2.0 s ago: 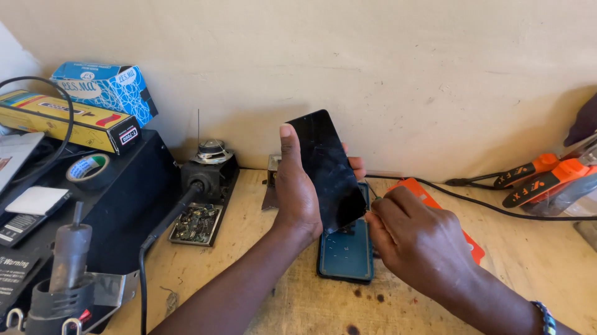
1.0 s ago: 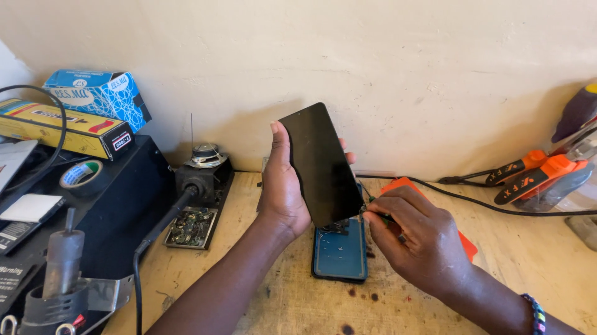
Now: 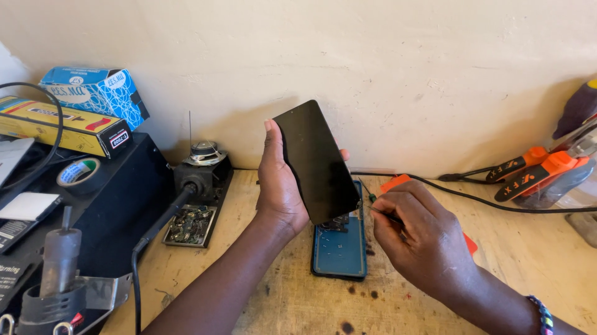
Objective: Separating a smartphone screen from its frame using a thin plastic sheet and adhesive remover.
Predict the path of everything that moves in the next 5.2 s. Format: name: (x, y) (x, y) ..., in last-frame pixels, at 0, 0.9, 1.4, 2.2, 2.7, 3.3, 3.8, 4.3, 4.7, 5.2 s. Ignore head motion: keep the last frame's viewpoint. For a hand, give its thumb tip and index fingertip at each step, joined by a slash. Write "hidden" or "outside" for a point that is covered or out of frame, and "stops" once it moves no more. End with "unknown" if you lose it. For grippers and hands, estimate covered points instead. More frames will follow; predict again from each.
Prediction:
black smartphone: (317, 163) (328, 170) (333, 174) (322, 172) (319, 167) (320, 165) (330, 170) (345, 178) (348, 179) (340, 176)
orange plastic sheet: (398, 182) (398, 182) (398, 182) (398, 182) (398, 182) (398, 182) (398, 182) (398, 182) (398, 182) (430, 222)
thin metal tweezers: (387, 215) (370, 214) (375, 214) (383, 215) (398, 215) (406, 221) (415, 208) (424, 183) (424, 180) (509, 245)
left hand: (266, 120)/(325, 134) (285, 138)/(290, 131) (298, 146)/(351, 169) (275, 139)/(336, 147) (268, 132)/(321, 137) (267, 125)/(330, 136) (283, 128)/(350, 135) (309, 134)/(377, 158) (314, 138)/(376, 159) (303, 129)/(368, 147)
right hand: (380, 209)/(380, 210) (374, 215)/(374, 213) (372, 226)/(377, 231) (375, 211)/(370, 212) (373, 209)/(374, 215) (376, 214)/(377, 221) (386, 195)/(386, 194) (404, 188)/(404, 158) (427, 176)/(421, 167) (418, 216)/(434, 195)

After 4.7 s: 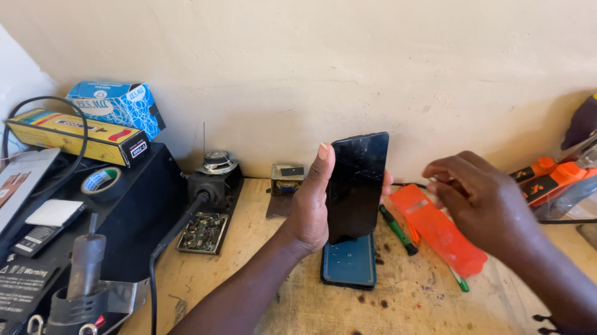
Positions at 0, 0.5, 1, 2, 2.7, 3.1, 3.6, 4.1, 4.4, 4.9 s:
black smartphone: (356, 187) (349, 184) (354, 189) (361, 200) (365, 202) (366, 202) (371, 207) (373, 208) (374, 210) (369, 206)
orange plastic sheet: (437, 229) (438, 230) (431, 152) (501, 79) (487, 91) (478, 98) (477, 97) (483, 96) (486, 98) (469, 103)
thin metal tweezers: (431, 188) (514, 247) stops
left hand: (324, 148)/(384, 168) (314, 139)/(376, 156) (322, 140)/(384, 155) (331, 141)/(395, 160) (336, 145)/(378, 153) (337, 149)/(359, 150) (343, 156)/(401, 161) (342, 162)/(400, 169) (341, 164)/(400, 171) (335, 161)/(398, 174)
right hand: (435, 185)/(428, 175) (425, 224)/(442, 203) (438, 142)/(451, 158) (410, 144)/(415, 134) (406, 141)/(405, 157) (407, 145)/(405, 160) (405, 148)/(409, 166) (400, 148)/(407, 168) (399, 149)/(405, 168) (393, 159)/(399, 175)

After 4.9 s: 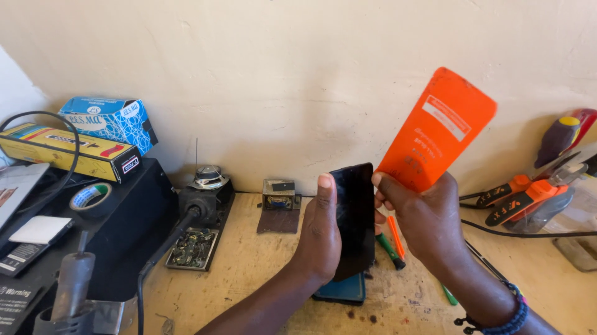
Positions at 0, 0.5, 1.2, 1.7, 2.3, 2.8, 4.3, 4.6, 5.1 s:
black smartphone: (354, 221) (351, 217) (345, 213) (352, 221) (354, 220) (353, 221) (361, 231) stops
orange plastic sheet: (437, 131) (434, 129) (446, 120) (470, 128) (469, 129) (466, 140) (462, 183) (463, 185) (466, 177)
left hand: (322, 178)/(382, 190) (315, 170)/(378, 183) (311, 157)/(367, 179) (319, 161)/(385, 184) (321, 164)/(383, 180) (321, 162)/(390, 180) (317, 181)/(340, 178) (318, 182)/(355, 179) (318, 179)/(357, 175)
right hand: (377, 175)/(383, 191) (380, 173)/(381, 186) (374, 167)/(379, 168) (398, 148)/(422, 162) (393, 158)/(405, 153) (389, 153)/(395, 170) (391, 161)/(391, 189) (383, 172)/(385, 202) (383, 168)/(393, 194)

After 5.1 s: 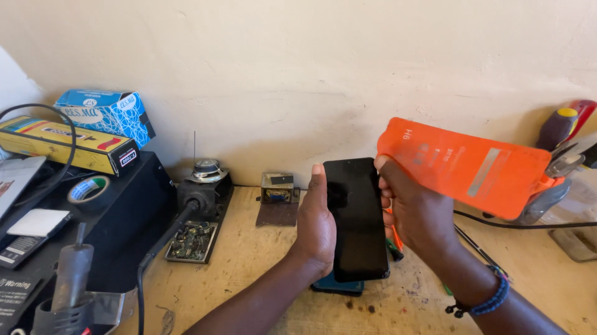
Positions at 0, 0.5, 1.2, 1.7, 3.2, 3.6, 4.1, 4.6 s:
black smartphone: (356, 219) (354, 214) (354, 216) (352, 217) (342, 205) (338, 201) (341, 204) (345, 205)
orange plastic sheet: (463, 167) (460, 164) (440, 180) (406, 194) (395, 170) (408, 193) (408, 211) (411, 212)
left hand: (315, 170)/(354, 166) (311, 163)/(375, 170) (318, 162)/(358, 161) (314, 169)/(317, 213) (320, 150)/(373, 175) (315, 148)/(360, 162) (320, 154)/(366, 167) (320, 158)/(368, 165)
right hand: (380, 158)/(390, 184) (377, 157)/(384, 183) (383, 153)/(383, 191) (377, 161)/(376, 195) (398, 141)/(387, 132) (391, 141)/(387, 156) (376, 156)/(371, 170) (378, 158)/(373, 172)

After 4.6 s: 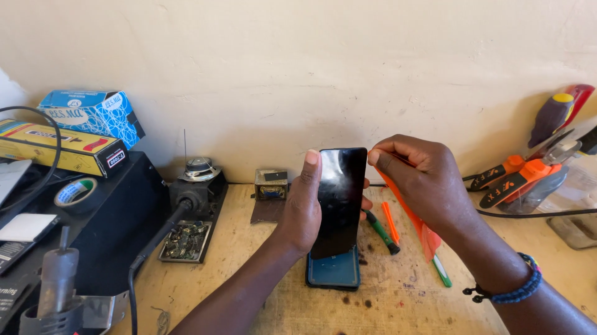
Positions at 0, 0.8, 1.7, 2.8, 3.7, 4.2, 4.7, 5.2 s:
black smartphone: (340, 202) (343, 202) (333, 199) (310, 181) (319, 224) (330, 147) (292, 180) (305, 191)
orange plastic sheet: (407, 207) (405, 215) (399, 216) (400, 221) (401, 219) (386, 201) (383, 232) (396, 242)
left hand: (312, 154)/(363, 160) (316, 160)/(369, 181) (302, 143)/(354, 160) (272, 128)/(328, 137) (314, 146)/(364, 209) (268, 138)/(306, 109) (238, 119)/(296, 125) (251, 121)/(323, 143)
right hand: (372, 153)/(368, 168) (375, 160)/(360, 161) (369, 168)/(358, 171) (357, 179)/(360, 195) (355, 189)/(351, 182) (377, 147)/(375, 148) (342, 194)/(343, 188) (342, 194)/(332, 202)

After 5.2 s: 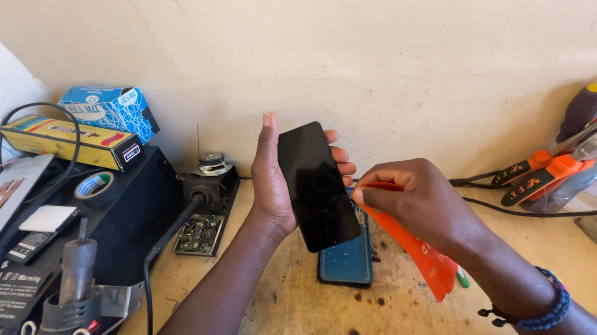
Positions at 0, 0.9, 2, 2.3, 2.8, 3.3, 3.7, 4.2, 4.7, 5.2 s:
black smartphone: (317, 187) (323, 189) (325, 190) (326, 191) (327, 191) (329, 194) (325, 193) (329, 196) (335, 209) (329, 196)
orange plastic sheet: (410, 240) (398, 252) (412, 246) (412, 246) (409, 253) (403, 254) (404, 220) (414, 195) (429, 165) (407, 149)
left hand: (263, 116)/(336, 138) (276, 120)/(337, 141) (273, 121)/(341, 143) (277, 122)/(342, 142) (281, 124)/(344, 143) (289, 128)/(346, 148) (309, 128)/(347, 147) (341, 164)/(341, 143) (358, 173)/(354, 158) (314, 136)/(338, 147)
right hand: (355, 190)/(345, 198) (359, 194)/(358, 213) (359, 188)/(347, 189) (360, 188)/(348, 194) (365, 189)/(353, 203) (364, 192)/(378, 208) (365, 181)/(372, 178) (411, 124)/(386, 137) (357, 166)/(356, 179) (359, 169)/(352, 187)

